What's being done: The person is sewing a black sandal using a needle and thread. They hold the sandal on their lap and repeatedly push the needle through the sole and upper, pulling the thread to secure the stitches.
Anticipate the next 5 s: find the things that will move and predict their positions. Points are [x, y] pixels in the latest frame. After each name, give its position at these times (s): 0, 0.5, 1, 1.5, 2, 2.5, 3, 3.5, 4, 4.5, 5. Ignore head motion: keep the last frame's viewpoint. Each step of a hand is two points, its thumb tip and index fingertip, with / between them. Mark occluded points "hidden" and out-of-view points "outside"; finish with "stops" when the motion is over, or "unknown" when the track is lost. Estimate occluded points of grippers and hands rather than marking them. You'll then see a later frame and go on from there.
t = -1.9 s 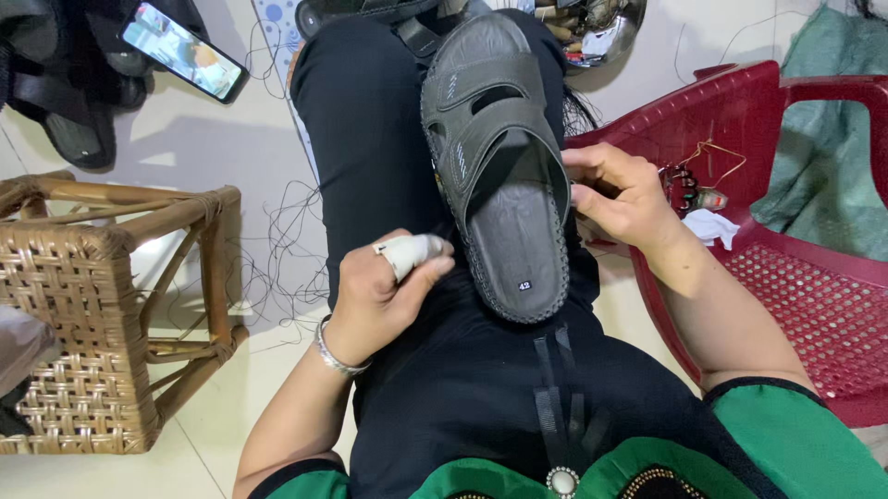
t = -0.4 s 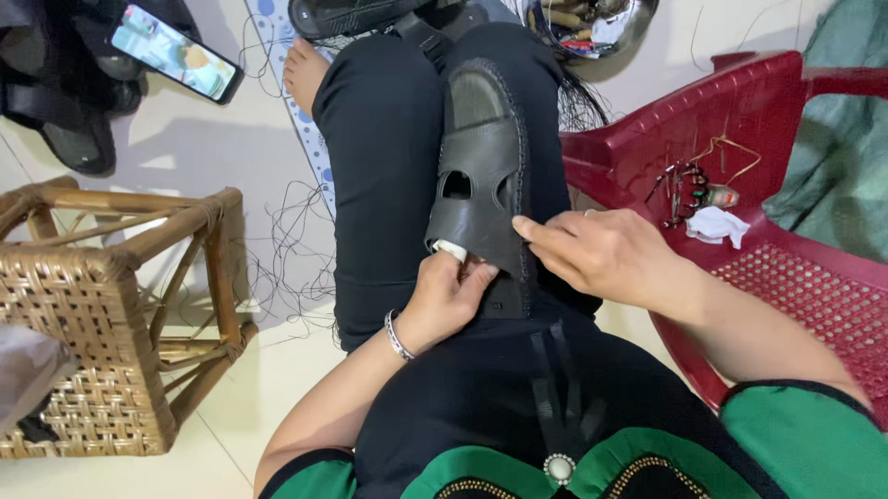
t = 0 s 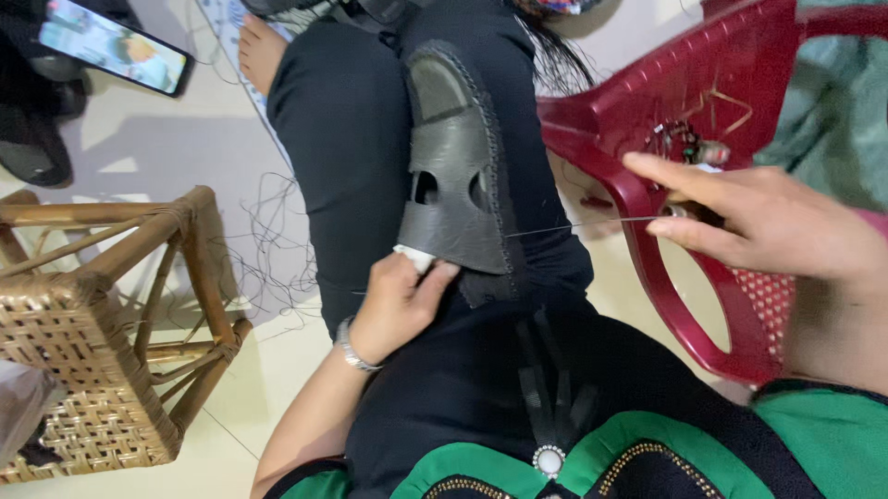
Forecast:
black slide sandal: [458, 173] [464, 183] [470, 179] [468, 166] [473, 164] [473, 164] [473, 164] [478, 162] [472, 168] [455, 167] [457, 166]
sewing awl needle with handle: [669, 215] [603, 237] hidden hidden hidden [590, 244] [671, 124] [572, 226] [573, 213] [575, 199] [577, 183]
black sewing thread: [555, 229] [535, 249] [541, 224] [545, 204] [434, 268] [544, 248] [566, 210] [373, 246] [427, 227] [475, 210] [519, 194]
left hand: [451, 267]/[442, 271] [424, 262]/[419, 221] [525, 188]/[520, 200] [511, 184]/[498, 207] [408, 295]/[403, 288] [105, 273]/[159, 289] [221, 198]/[191, 191] [523, 274]/[483, 187] [532, 262]/[496, 186] [449, 300]/[453, 286] [457, 232]/[446, 240]
right hand: [660, 231]/[626, 153] [572, 271]/[566, 248] [559, 215]/[545, 195] [615, 143]/[607, 145] [834, 91]/[851, 72] [571, 250]/[550, 263] [640, 135]/[635, 85] [575, 243]/[526, 225] [522, 238]/[528, 224] [491, 219]/[504, 215] [620, 199]/[609, 201]

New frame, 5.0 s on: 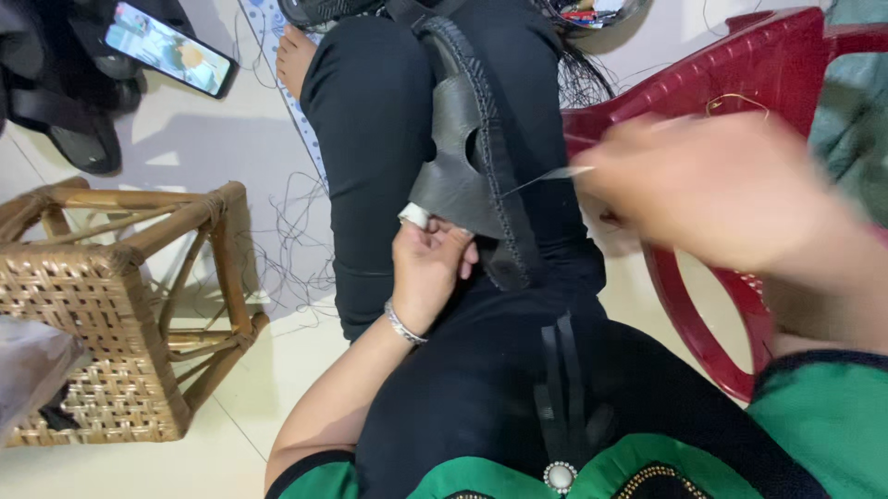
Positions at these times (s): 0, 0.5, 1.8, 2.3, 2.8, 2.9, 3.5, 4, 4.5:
black slide sandal: [469, 155] [475, 149] [475, 149] [475, 149] [475, 149] [475, 149] [475, 149] [482, 147] [482, 140]
sewing awl needle with handle: [583, 169] [629, 278] hidden hidden [576, 215] [590, 207] [681, 102] [560, 194] [561, 186]
black sewing thread: [527, 183] [545, 246] [411, 218] [434, 235] [524, 212] [515, 203] [529, 174] hidden hidden
left hand: [467, 222]/[455, 230] [429, 235]/[422, 218] [371, 231]/[376, 225] [421, 259]/[422, 248] [504, 318]/[513, 250] [471, 278]/[450, 213] [414, 306]/[439, 277] [498, 256]/[451, 157] [518, 234]/[478, 149]
right hand: [625, 186]/[614, 188] [576, 289]/[573, 296] unknown

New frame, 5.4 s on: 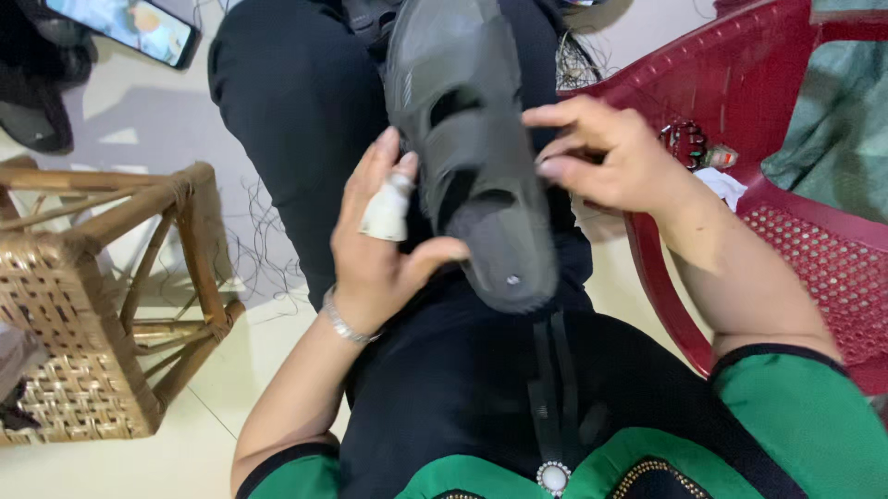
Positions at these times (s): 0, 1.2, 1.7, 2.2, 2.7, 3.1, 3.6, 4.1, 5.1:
black slide sandal: [472, 146] [444, 141] [444, 135] [443, 132] [459, 137] stops
sewing awl needle with handle: hidden [511, 180] [505, 183] [503, 172] [623, 160] [599, 206] hidden hidden [660, 82]
black sewing thread: hidden hidden hidden hidden [536, 181] [524, 207] [536, 166] [544, 167] [358, 200]
left hand: [468, 249]/[416, 164] [408, 288]/[392, 291] [432, 255]/[425, 256] [450, 221]/[447, 223] [458, 225]/[451, 245] [367, 230]/[367, 207] [399, 261]/[378, 226] [259, 239]/[302, 205] [71, 184]/[93, 180]
right hand: [543, 170]/[529, 120] [498, 192]/[481, 148] [494, 197]/[485, 150] [491, 190]/[495, 156] [625, 179]/[579, 144] [554, 229]/[560, 245] [545, 131]/[541, 124] [612, 125]/[595, 112] [615, 70]/[599, 79]

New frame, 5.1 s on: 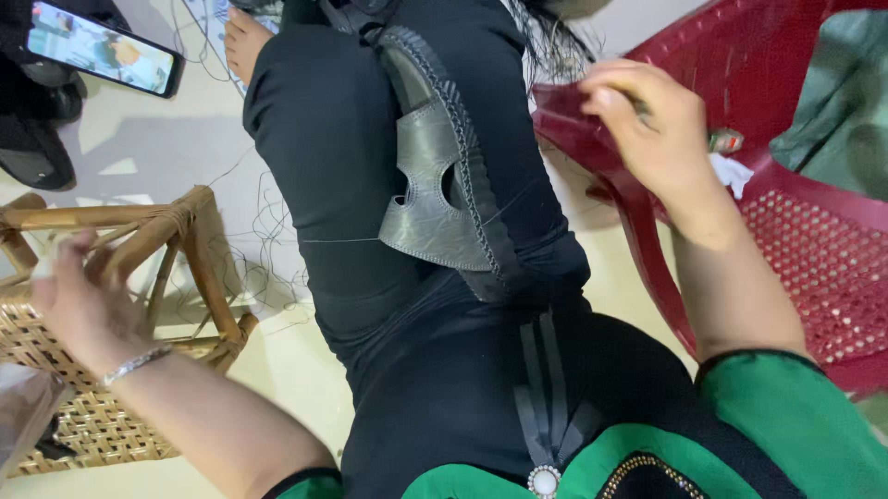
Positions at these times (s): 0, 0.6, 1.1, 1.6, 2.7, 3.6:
black slide sandal: [441, 166] [455, 193] [442, 165] [449, 184] [445, 176] [431, 182]
sewing awl needle with handle: [638, 107] [572, 241] [544, 243] [556, 198] hidden hidden
black sewing thread: [340, 241] [328, 189] [363, 231] hidden hidden hidden
left hand: [63, 244]/[83, 237] [169, 253]/[171, 245] [238, 245]/[225, 230] [506, 283]/[472, 192] [506, 251]/[459, 181] [455, 232]/[458, 237]
right hand: [591, 96]/[576, 103] [534, 262]/[511, 201] [510, 247]/[514, 166] [559, 216]/[528, 183] [515, 214]/[528, 211] [489, 220]/[500, 213]

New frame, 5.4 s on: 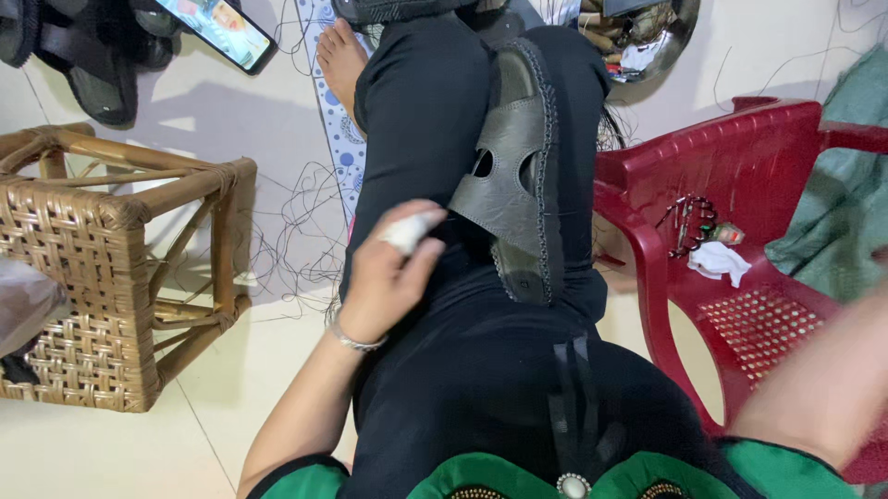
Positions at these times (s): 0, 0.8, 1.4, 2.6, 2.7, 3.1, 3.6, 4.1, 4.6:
sewing awl needle with handle: hidden [612, 202] [673, 173] hidden hidden hidden hidden hidden [652, 214]
black sewing thread: hidden [501, 258] [488, 192] hidden hidden hidden hidden hidden [563, 206]
left hand: [429, 243]/[432, 222] [492, 278]/[448, 286] [323, 198]/[296, 169] [537, 237]/[514, 156] [537, 231]/[517, 154] [451, 252]/[436, 241] [498, 257]/[501, 252] [498, 234]/[503, 245] [460, 254]/[477, 243]

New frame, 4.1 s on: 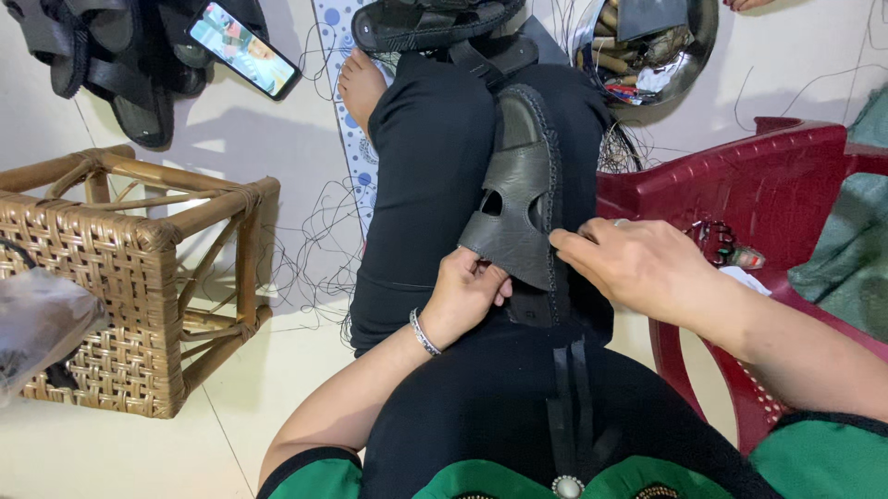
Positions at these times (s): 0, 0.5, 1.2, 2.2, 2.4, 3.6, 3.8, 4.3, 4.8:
sewing awl needle with handle: hidden [657, 251] [627, 279] hidden hidden [590, 235] [592, 231] hidden hidden
black sewing thread: hidden [569, 239] [444, 259] hidden hidden hidden hidden hidden hidden
left hand: [506, 262]/[510, 273] [467, 282]/[483, 272] [410, 265]/[425, 247] [424, 317]/[437, 333] [400, 263]/[435, 258] [460, 260]/[416, 163] [528, 290]/[510, 191] [536, 275]/[508, 200] [488, 303]/[496, 292]
right hand: [571, 256]/[556, 242] [636, 257]/[622, 225] [593, 281]/[590, 274] outside [706, 179]/[708, 172] [586, 252]/[553, 222] [600, 243]/[549, 226] [534, 246]/[543, 226] [543, 247]/[558, 236]

